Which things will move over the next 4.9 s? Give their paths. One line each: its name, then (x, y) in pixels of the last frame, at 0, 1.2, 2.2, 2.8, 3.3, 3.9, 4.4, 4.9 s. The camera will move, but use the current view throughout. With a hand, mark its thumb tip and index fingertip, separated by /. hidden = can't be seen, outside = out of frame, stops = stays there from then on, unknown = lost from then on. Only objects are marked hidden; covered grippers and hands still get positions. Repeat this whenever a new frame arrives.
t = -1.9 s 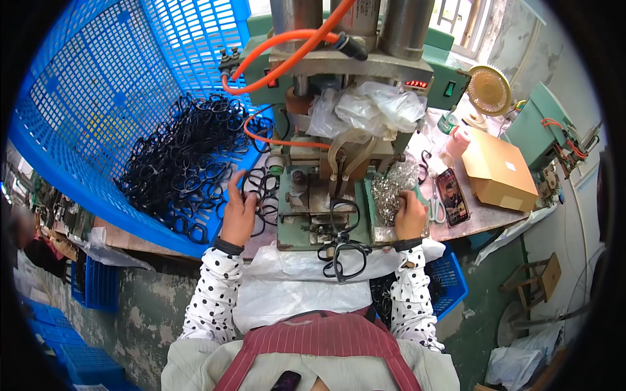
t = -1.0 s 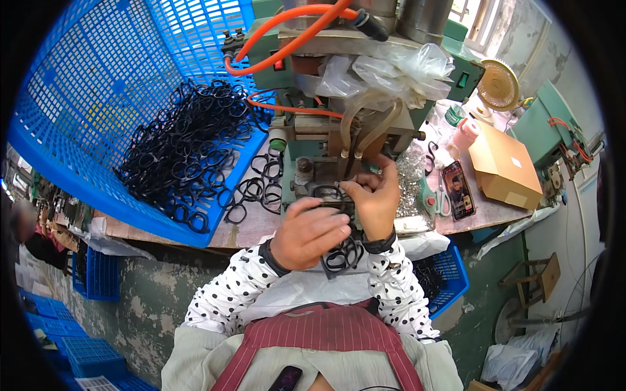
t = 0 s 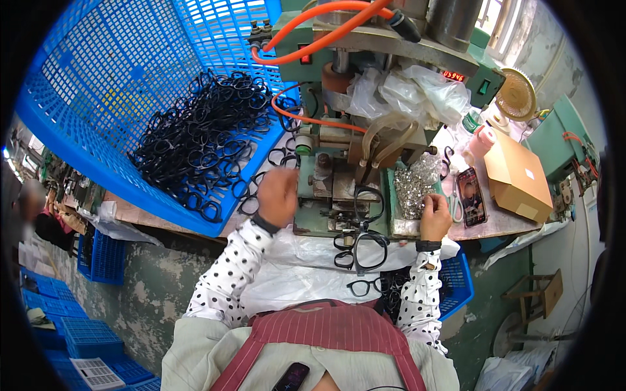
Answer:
black eyeglass frame: (282, 156) (269, 147) (368, 231) (323, 283) stops
black eyeglass frame: hidden hidden (252, 199) (256, 188) (307, 199) (356, 238) (368, 228) (361, 234)
left hand: (294, 181)/(297, 174) (271, 155)/(271, 148) (365, 236)/(386, 226) (264, 205)/(272, 200) (301, 194)/(311, 181) (356, 249)/(379, 241) (360, 239)/(385, 229) (344, 220)/(353, 201)
right hand: (429, 197)/(430, 195) (370, 186)/(378, 172) (419, 195)/(423, 193) (423, 194)/(425, 193) (408, 184)/(408, 177) (365, 180)/(384, 162) (423, 192)/(431, 187) (427, 195)/(429, 193)

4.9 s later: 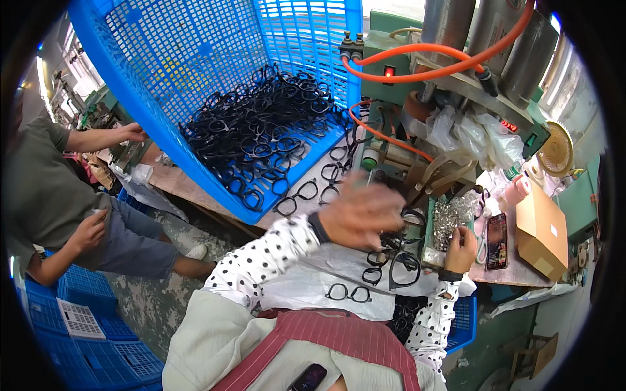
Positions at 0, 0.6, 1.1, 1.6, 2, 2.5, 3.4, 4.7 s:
black eyeglass frame: hidden (294, 179) (334, 174) (385, 217) (402, 249) stops
black eyeglass frame: hidden hidden hidden hidden hidden hidden (347, 179) (407, 247)
left hand: (382, 237)/(395, 221) (306, 183)/(309, 177) (334, 179)/(335, 170) (387, 250)/(403, 244) (397, 257)/(416, 250) (365, 224)/(371, 216) (334, 185)/(344, 172) (395, 255)/(417, 253)
right hand: (457, 230)/(459, 229) (460, 228)/(461, 226) (423, 215)/(428, 205) (408, 204)/(432, 188) (448, 231)/(456, 226) (458, 226)/(459, 225) (450, 221)/(454, 219) (451, 236)/(455, 237)

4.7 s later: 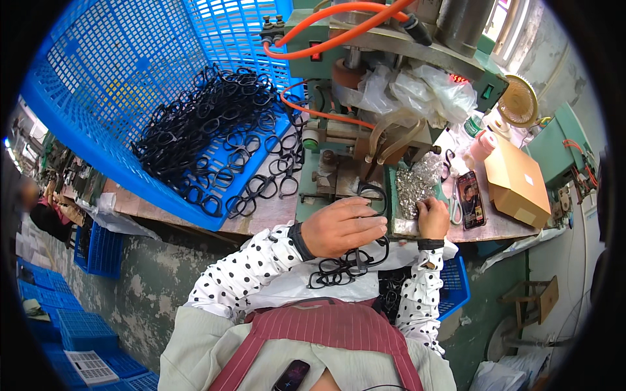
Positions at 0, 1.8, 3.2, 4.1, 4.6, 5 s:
black eyeglass frame: (371, 224) (357, 243) hidden hidden hidden hidden
black eyeglass frame: hidden (331, 227) (369, 226) stops
bunch of black eyeglass frames: hidden hidden (190, 133) (176, 133) (272, 126) (264, 187)
bunch of black eyeglass frames: hidden hidden hidden hidden (158, 143) (170, 126)
left hand: (362, 233)/(384, 228) (337, 218)/(347, 207) (258, 198)/(259, 190) (175, 137)/(174, 137) (283, 119)/(283, 118) (169, 127)/(167, 126)
right hand: (421, 203)/(426, 203) (364, 179)/(384, 158) (425, 196)/(429, 199) (430, 198)/(430, 195) (430, 195)/(431, 192) (434, 205)/(436, 203)

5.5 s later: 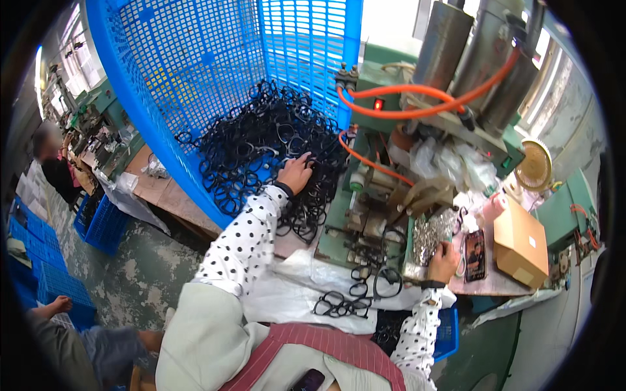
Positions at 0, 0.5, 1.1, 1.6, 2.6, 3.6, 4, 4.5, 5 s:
bunch of black eyeglass frames: (306, 161) (301, 177) hidden hidden hidden hidden hidden hidden hidden
black eyeglass frame: hidden (252, 205) (304, 194) (340, 202) (362, 182) (391, 265) (391, 269) (391, 275) (391, 281)
left hand: (309, 168)/(310, 152) (254, 209)/(261, 208) (308, 198)/(309, 189) (345, 207)/(348, 192) (361, 188)/(360, 180) (384, 276)/(402, 266) (325, 237)/(332, 228) (310, 189)/(310, 188) (388, 273)/(403, 258)
right hand: (440, 245)/(442, 242) (434, 244)/(437, 241) (401, 229)/(406, 223) (431, 231)/(437, 226) (388, 221)/(416, 210) (431, 249)/(435, 249) (441, 247)/(442, 243) (440, 239)/(441, 233) (396, 234)/(412, 221)

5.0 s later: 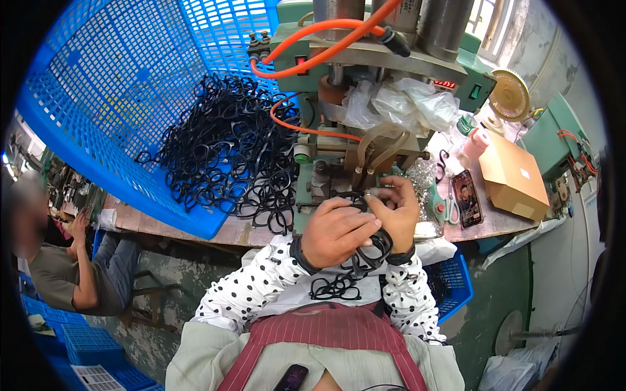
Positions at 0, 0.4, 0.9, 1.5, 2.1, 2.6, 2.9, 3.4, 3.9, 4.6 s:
black eyeglass frame: (356, 225) (359, 252) (298, 291) (277, 309) (284, 307) (279, 286) (276, 269) (364, 235) (361, 235) (365, 240)
left hand: (368, 241)/(379, 221) (364, 267)/(375, 248) (303, 277)/(304, 265) (285, 297)/(282, 287) (289, 299)/(289, 290) (285, 293)/(288, 286) (274, 261)/(277, 253) (359, 242)/(377, 228) (371, 242)/(383, 224) (281, 179)/(269, 174)
right hand: (368, 196)/(383, 177) (357, 185)/(380, 162) (397, 183)/(416, 173) (332, 210)/(335, 192) (303, 227)/(303, 209) (309, 267)/(295, 257) (406, 211)/(417, 200) (407, 195)/(409, 193) (427, 188)/(426, 185) (423, 190)/(423, 185)

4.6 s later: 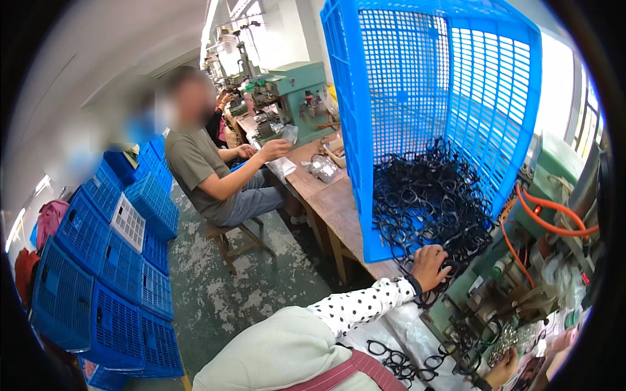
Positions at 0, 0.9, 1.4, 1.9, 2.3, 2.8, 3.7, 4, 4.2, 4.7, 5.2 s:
black eyeglass frame: (437, 264) (476, 338) (458, 345) (476, 344) (479, 347) (477, 351) (475, 348) (475, 348) (475, 348) (475, 348) hidden
black eyeglass frame: hidden hidden hidden hidden hidden hidden (426, 253) (466, 342) (472, 343) (472, 308) (475, 332)
left hand: (448, 267)/(445, 256) (467, 359)/(487, 349) (455, 360)/(474, 346) (467, 348)/(484, 346) (467, 356)/(486, 356) (466, 358)/(483, 357) (424, 259)/(425, 255) (469, 333)/(488, 328) (469, 351)/(490, 345) (476, 316)/(493, 306) (468, 336)/(490, 335)
right hand: (510, 352)/(513, 348) (493, 326)/(509, 321) (496, 316)/(514, 311) (494, 313)/(514, 309) (516, 362)/(523, 360) (504, 356)/(507, 356) (506, 358)/(511, 351) (505, 332)/(510, 329) (499, 327)/(503, 322) (492, 314)/(509, 311) (492, 314)/(513, 308)

